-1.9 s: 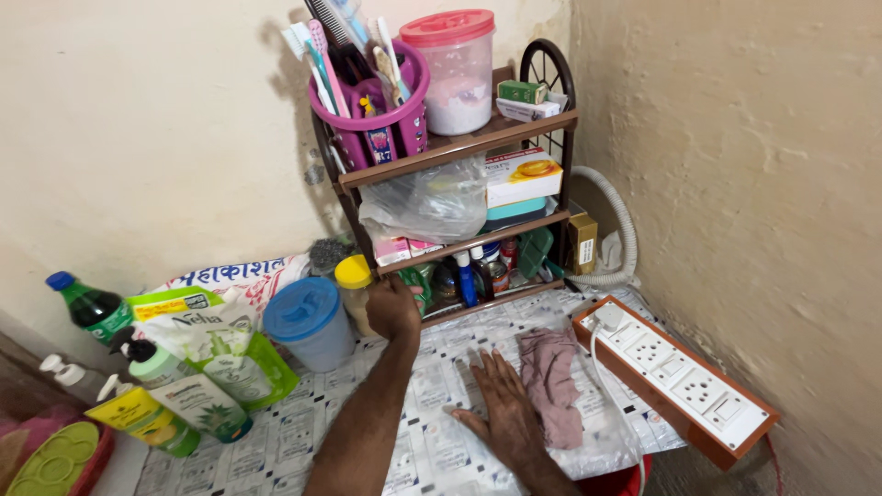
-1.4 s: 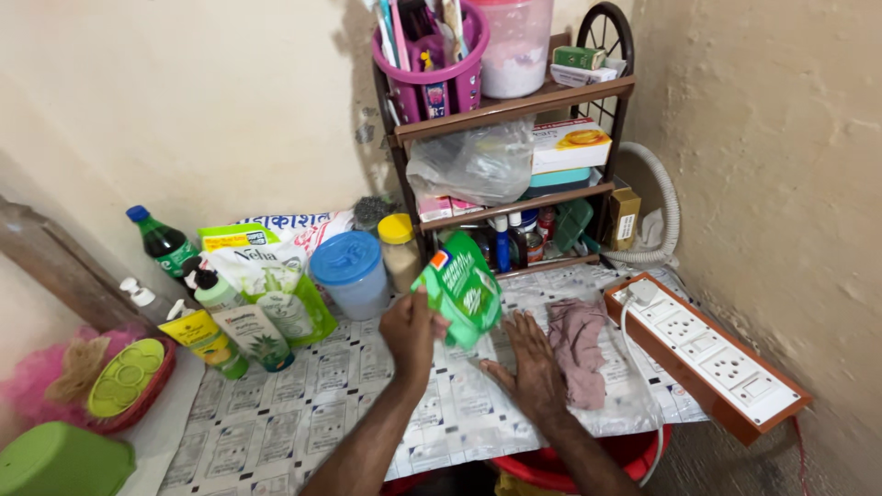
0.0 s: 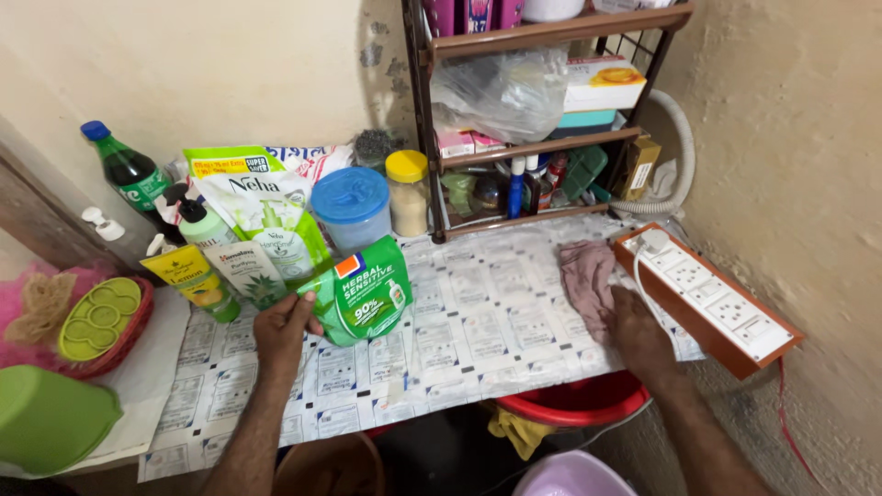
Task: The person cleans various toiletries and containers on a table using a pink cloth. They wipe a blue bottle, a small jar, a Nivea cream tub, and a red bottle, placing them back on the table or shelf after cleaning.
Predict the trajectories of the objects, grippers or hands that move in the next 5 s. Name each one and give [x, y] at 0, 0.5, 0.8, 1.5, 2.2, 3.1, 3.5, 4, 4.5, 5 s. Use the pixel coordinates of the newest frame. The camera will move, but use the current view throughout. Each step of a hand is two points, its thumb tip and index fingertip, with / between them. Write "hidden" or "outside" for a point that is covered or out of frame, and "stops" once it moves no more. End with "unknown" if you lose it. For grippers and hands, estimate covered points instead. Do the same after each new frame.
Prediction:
green Herbal Sensitive refill pouch: [361, 292] [347, 302] [357, 278] [377, 279] [364, 260] stops
blue bottle with white cap: [515, 190] [515, 190] [515, 190] [515, 190] [515, 190] [530, 198] [408, 314] [398, 313] stops
brown bottle with white cap: [532, 187] [532, 187] [532, 187] [532, 187] [532, 187] [538, 179] [393, 301] [400, 288] [398, 291] [400, 299]
left hand: [309, 299]/[318, 307] [292, 301]/[301, 316] [300, 282]/[308, 299] [331, 275]/[337, 295] [338, 326]/[318, 311] [387, 319]/[377, 300] [416, 351]/[381, 295] [409, 336]/[380, 297] [411, 337]/[381, 295] [415, 343]/[381, 290]
right hand: [603, 312]/[613, 289] [437, 359]/[443, 306] [434, 381]/[434, 325] [452, 319]/[453, 292] [497, 199]/[555, 158] [527, 209]/[548, 181] [416, 332]/[404, 290] [412, 331]/[413, 274] [484, 222]/[497, 200] [467, 215]/[509, 190]

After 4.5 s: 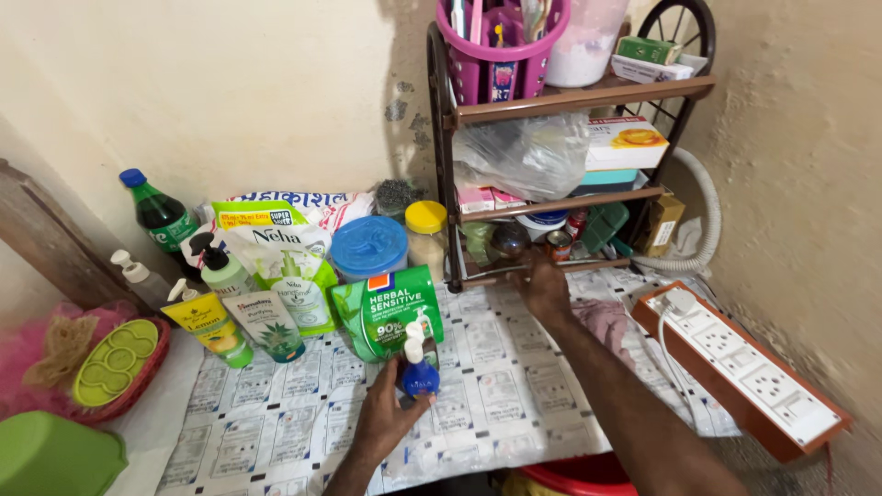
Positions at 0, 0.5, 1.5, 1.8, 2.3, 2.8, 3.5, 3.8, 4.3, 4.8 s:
blue bottle with white cap: [419, 373] [421, 380] [417, 385] [417, 385] [417, 385] [409, 378] [379, 387] [377, 386] [373, 395] [370, 398]
brown bottle with white cap: [422, 347] [423, 356] [399, 367] stops
round dark jar: [507, 241] [514, 246] [518, 246] [480, 321] [453, 386] [450, 376] [433, 380] [426, 387] stops
left hand: [433, 398]/[404, 350] [437, 404]/[404, 345] [389, 377]/[359, 345] [464, 375]/[456, 333] [454, 419]/[413, 368] [427, 404]/[392, 358] [399, 407]/[371, 374] [399, 402]/[361, 361] [393, 409]/[325, 377] [493, 412]/[477, 364]
right hand: [511, 276]/[524, 255] [492, 266]/[535, 241] [501, 260]/[527, 228] [475, 350]/[494, 292] [451, 422]/[457, 359] [444, 410]/[454, 348] [426, 413]/[442, 349] [427, 427]/[431, 357] [422, 426]/[444, 345] [489, 400]/[507, 342]

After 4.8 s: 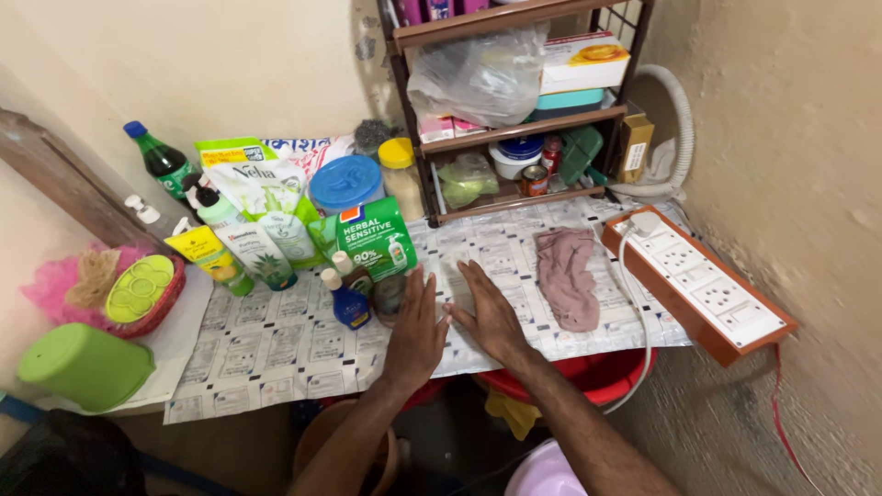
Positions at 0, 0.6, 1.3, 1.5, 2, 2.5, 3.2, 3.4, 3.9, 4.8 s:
clear plastic bag with pale green contents: [467, 179] [467, 179] [449, 194] [451, 203] [464, 230] [472, 270] [460, 301] [447, 300] [440, 263] [439, 260]
left hand: [448, 318]/[430, 276] [473, 269]/[462, 237] [473, 262]/[451, 238] [471, 261]/[450, 240] [475, 272]/[469, 258] [414, 271]/[432, 278] [438, 301]/[446, 297] [442, 292]/[446, 289] [442, 255]/[408, 250] [495, 298]/[467, 259]
right hand: [447, 310]/[463, 260] [478, 249]/[478, 216] [457, 208]/[466, 181] [461, 192]/[460, 180] [479, 240]/[478, 200] [490, 284]/[493, 248] [485, 305]/[484, 265] [483, 319]/[461, 279] [505, 330]/[490, 275] [525, 210]/[526, 195]

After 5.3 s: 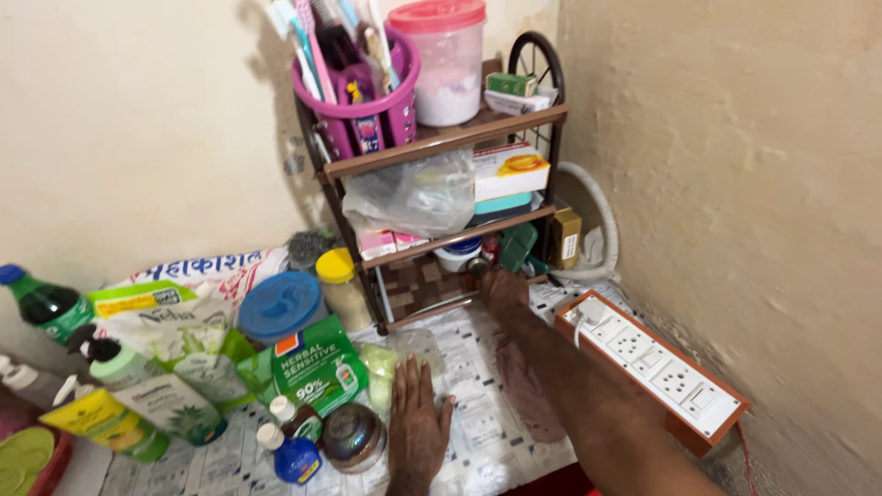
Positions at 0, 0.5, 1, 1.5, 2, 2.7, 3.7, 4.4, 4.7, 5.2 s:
small orange tin with metal lid: [478, 271] [466, 297] [463, 393] [454, 401] [454, 395] stops
Nivea cream tub: [459, 254] [459, 254] [459, 254] [459, 254] [459, 254] [459, 254] [433, 268] [504, 331] [513, 399] [424, 432]
left hand: [453, 398]/[421, 363] [451, 397]/[421, 360] [439, 403]/[427, 368] [436, 404]/[426, 372] [465, 425]/[434, 378] [464, 417]/[427, 374] [467, 418]/[429, 371] [457, 410]/[430, 375] [451, 407]/[423, 366] [421, 387]/[415, 369]
right hand: [487, 283]/[491, 285] [487, 318]/[483, 319] [475, 413]/[475, 400] [473, 442]/[467, 389] [486, 380]/[469, 353] [464, 273]/[465, 277] [449, 248]/[447, 268] [533, 330]/[539, 356] [545, 398]/[547, 411] [451, 435]/[464, 457]

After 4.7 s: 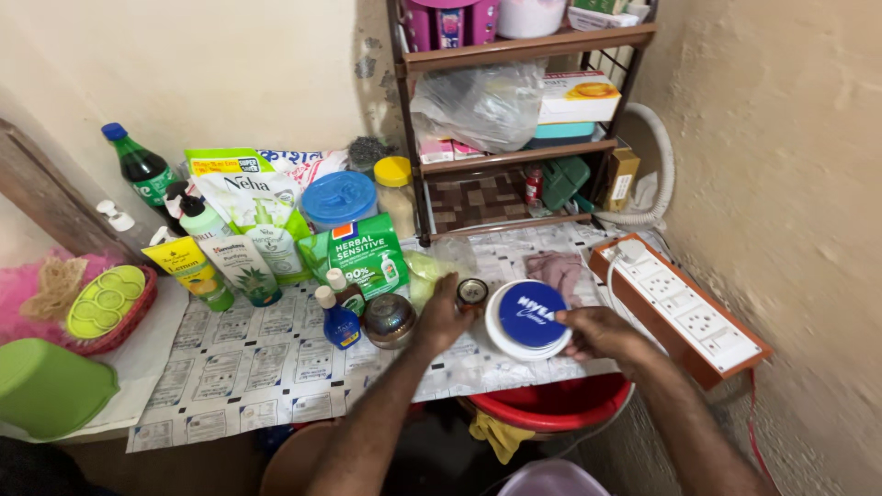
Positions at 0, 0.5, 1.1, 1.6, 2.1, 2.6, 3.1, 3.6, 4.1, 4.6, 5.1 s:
Nivea cream tub: [529, 318] [444, 332] [458, 336] [446, 337] stops
small red bottle: [533, 187] [533, 187] [533, 187] [533, 187] [532, 187] [531, 187] [501, 266] stops
flat green plastic case: [564, 182] [564, 182] [564, 182] [564, 182] [564, 182] [564, 182] [564, 182] [564, 182] [539, 186] [527, 187] [540, 205]
left hand: [472, 311]/[452, 273] [450, 281]/[446, 269] [485, 308]/[465, 277] [515, 223]/[508, 188] [531, 187]/[538, 166] [523, 171]/[520, 178] [501, 249]/[500, 237] [495, 275]/[496, 247] [499, 273]/[484, 237] [495, 272]/[480, 235] [498, 272]/[487, 238]
right hand: [561, 315]/[560, 329] [469, 329]/[477, 352] [531, 256]/[538, 249] [537, 213]/[540, 204] [533, 223]/[535, 226] [535, 219]/[535, 224] [533, 238]/[524, 220] [523, 277]/[522, 267] [546, 208]/[552, 199] [534, 197]/[535, 200] [568, 221]/[566, 216]

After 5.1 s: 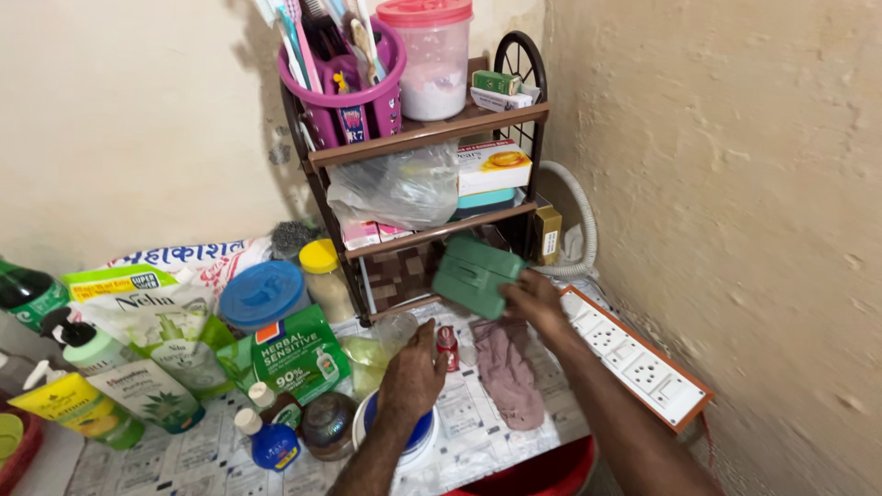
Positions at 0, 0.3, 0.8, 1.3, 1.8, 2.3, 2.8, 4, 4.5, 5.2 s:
flat green plastic case: [477, 276] [603, 244] [565, 225] stops
teal hairbrush: hidden [487, 258] [487, 258] [470, 250] [472, 258] [481, 270] [472, 357] [474, 400] stops
left hand: [444, 356]/[428, 321] [446, 358]/[430, 325] [444, 361]/[429, 328] [442, 359]/[426, 326] [443, 354]/[427, 324] [447, 356]/[432, 312] [452, 364]/[438, 317] [404, 280]/[398, 283] [409, 285]/[398, 282] [402, 305]/[389, 303]
right hand: [506, 288]/[504, 281] [616, 280]/[624, 273] [576, 241]/[583, 244] [491, 273]/[485, 259] [501, 271]/[502, 261] [507, 299]/[508, 302] [490, 385]/[492, 372] [413, 304]/[407, 276] [435, 308]/[432, 298] [433, 308]/[435, 293]

